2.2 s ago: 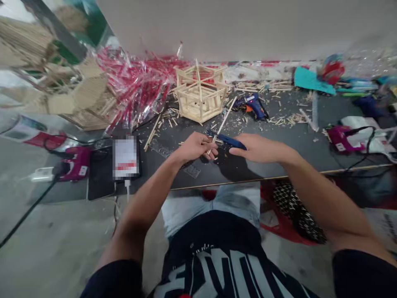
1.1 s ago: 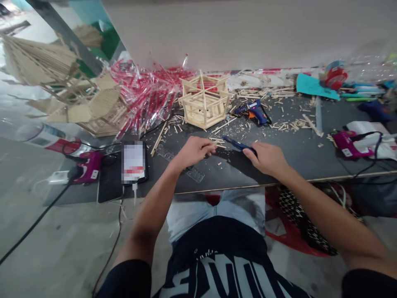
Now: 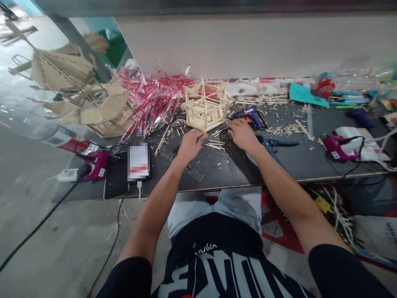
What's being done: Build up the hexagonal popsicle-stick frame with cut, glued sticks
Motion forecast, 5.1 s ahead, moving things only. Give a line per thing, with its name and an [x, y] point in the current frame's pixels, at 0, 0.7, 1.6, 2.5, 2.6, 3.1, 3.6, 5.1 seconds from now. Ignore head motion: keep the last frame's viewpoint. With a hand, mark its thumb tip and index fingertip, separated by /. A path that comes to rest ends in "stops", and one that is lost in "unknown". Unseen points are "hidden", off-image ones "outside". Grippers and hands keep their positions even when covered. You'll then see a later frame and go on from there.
long wooden stick: [221, 131] [226, 122] [206, 129] [206, 129] [206, 129] [205, 129] [207, 129] [209, 141]
left hand: [204, 136]/[207, 140] [205, 136]/[208, 138] [203, 138]/[206, 141] [205, 141]/[206, 141] [205, 141]/[207, 141] [204, 141]/[205, 142] [205, 140]/[207, 140] [215, 145]/[213, 148]
right hand: [229, 131]/[222, 128] [225, 127]/[225, 127] [206, 133]/[206, 135] [205, 136]/[207, 137] [205, 136]/[206, 137] [203, 137]/[205, 138] [203, 135]/[207, 137] [269, 156]/[265, 151]

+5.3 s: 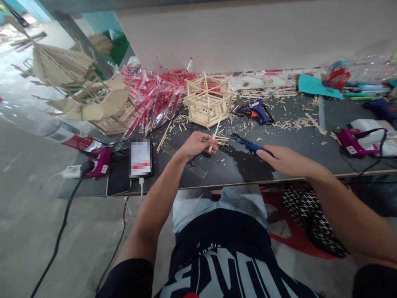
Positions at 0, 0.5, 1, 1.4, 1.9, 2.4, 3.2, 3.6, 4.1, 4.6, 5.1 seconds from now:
blue-handled cutter: [252, 147] [230, 143] [226, 144] [228, 145] [267, 140] [277, 140] stops
long wooden stick: [216, 132] [220, 134] [218, 134] [225, 120] [225, 120] [225, 120] [206, 123] [205, 127] [206, 128] [203, 128] [201, 127]
left hand: [219, 143]/[217, 146] [220, 147]/[218, 151] [219, 147]/[217, 151] [217, 147]/[215, 153] [209, 140]/[215, 142] [208, 134]/[214, 135] [203, 133]/[205, 137] [202, 133]/[205, 137] [204, 134]/[207, 135] [203, 135]/[206, 135] [204, 135]/[204, 136]
right hand: [253, 151]/[263, 161] [231, 146]/[243, 155] [228, 147]/[244, 157] [235, 149]/[239, 158] [269, 145]/[280, 145] [246, 125]/[247, 124] [209, 132]/[207, 135] [205, 135]/[206, 139] [214, 130]/[212, 130] [204, 132]/[204, 133] [203, 132]/[203, 134]

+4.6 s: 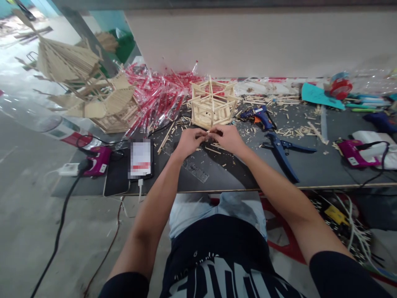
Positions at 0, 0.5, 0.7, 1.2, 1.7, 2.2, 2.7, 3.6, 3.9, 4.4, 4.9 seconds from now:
blue-handled cutter: [280, 149] [280, 149] [280, 149] [280, 149] [281, 150] [261, 150] [232, 146] [231, 147] [233, 146] [267, 146] [275, 148]
long wooden stick: [208, 132] [207, 132] [209, 132] [215, 135] [212, 142] [219, 140] [215, 142] [213, 147] [211, 147] hidden hidden
left hand: [205, 138]/[208, 138] [206, 138]/[206, 139] [207, 139]/[207, 140] [221, 139]/[216, 144] [219, 143]/[218, 147] [219, 143]/[218, 148] [221, 148]/[219, 152] [220, 151]/[216, 156] [220, 150]/[217, 154] [209, 138]/[212, 140] [209, 141]/[212, 144]
right hand: [207, 135]/[206, 136] [206, 135]/[205, 137] [204, 133]/[206, 135] [227, 133]/[226, 131] [279, 158]/[292, 145] [255, 157]/[268, 164] [232, 153]/[244, 159] [227, 150]/[241, 159] [236, 146]/[244, 158] [263, 149]/[275, 146] [273, 151]/[282, 141]

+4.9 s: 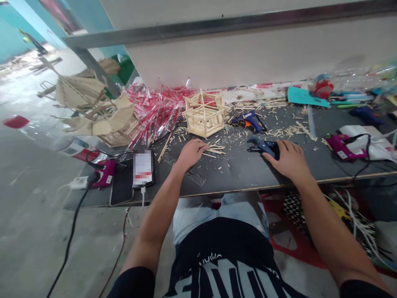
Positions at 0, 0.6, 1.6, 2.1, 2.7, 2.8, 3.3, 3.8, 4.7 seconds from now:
blue hot glue gun: [251, 120] [251, 120] [246, 122] [254, 109] [246, 82] [242, 86] [239, 88] [239, 88] [247, 87]
short wooden stick: hidden [205, 144] [213, 84] [203, 76] [209, 86] [210, 86] [214, 91] [213, 93] [217, 92]
left hand: [206, 147]/[209, 150] [203, 146]/[208, 145] [211, 89]/[215, 85] [205, 86]/[205, 86] [200, 93]/[205, 93] [202, 95]/[206, 96] [206, 98]/[209, 99] [205, 99]/[209, 100] [208, 99]/[212, 100]
right hand: [266, 152]/[275, 142] [256, 130]/[256, 125] [242, 127]/[249, 125] [246, 116]/[253, 114] [242, 94]/[244, 88] [241, 97]/[241, 92] [237, 98]/[238, 94] [235, 96]/[237, 94] [247, 98]/[251, 95]

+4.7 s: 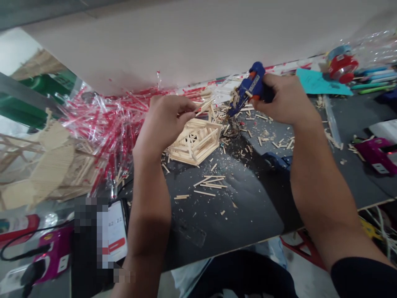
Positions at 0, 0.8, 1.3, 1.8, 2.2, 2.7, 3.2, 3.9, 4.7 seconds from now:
blue hot glue gun: [250, 88] [251, 88] [257, 116] hidden hidden hidden hidden hidden hidden
short wooden stick: [205, 103] [205, 105] [207, 111] [224, 112] [224, 122] [217, 123] stops
left hand: [193, 116]/[199, 116] [195, 116]/[199, 116] [201, 115]/[206, 118] [209, 117]/[216, 119] [209, 119]/[214, 122] [200, 123]/[202, 124] [204, 124]/[205, 127] stops
right hand: [251, 105]/[258, 99] [248, 107]/[264, 98] [255, 123]/[264, 120] [228, 116]/[229, 118] [237, 127]/[238, 132] [238, 127]/[238, 134] [236, 126]/[237, 133] [227, 128]/[225, 129] [230, 127]/[223, 130]

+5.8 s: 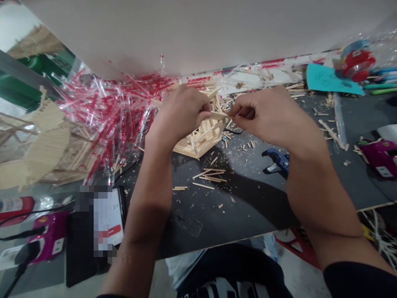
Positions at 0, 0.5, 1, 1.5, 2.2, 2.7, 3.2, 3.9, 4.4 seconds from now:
blue hot glue gun: hidden hidden hidden hidden [268, 116] [268, 116] [271, 103] [275, 92] [279, 58]
left hand: [209, 114]/[209, 118] [205, 111]/[209, 113] [209, 117]/[211, 114] [201, 110]/[203, 110] [185, 120]/[193, 114] [186, 118]/[193, 115] [183, 118]/[193, 116] [193, 112]/[199, 110] [202, 114]/[206, 116]
right hand: [236, 119]/[229, 123] [235, 120]/[228, 124] [236, 121]/[227, 120] [239, 120]/[231, 116] [247, 270]/[199, 278] unknown

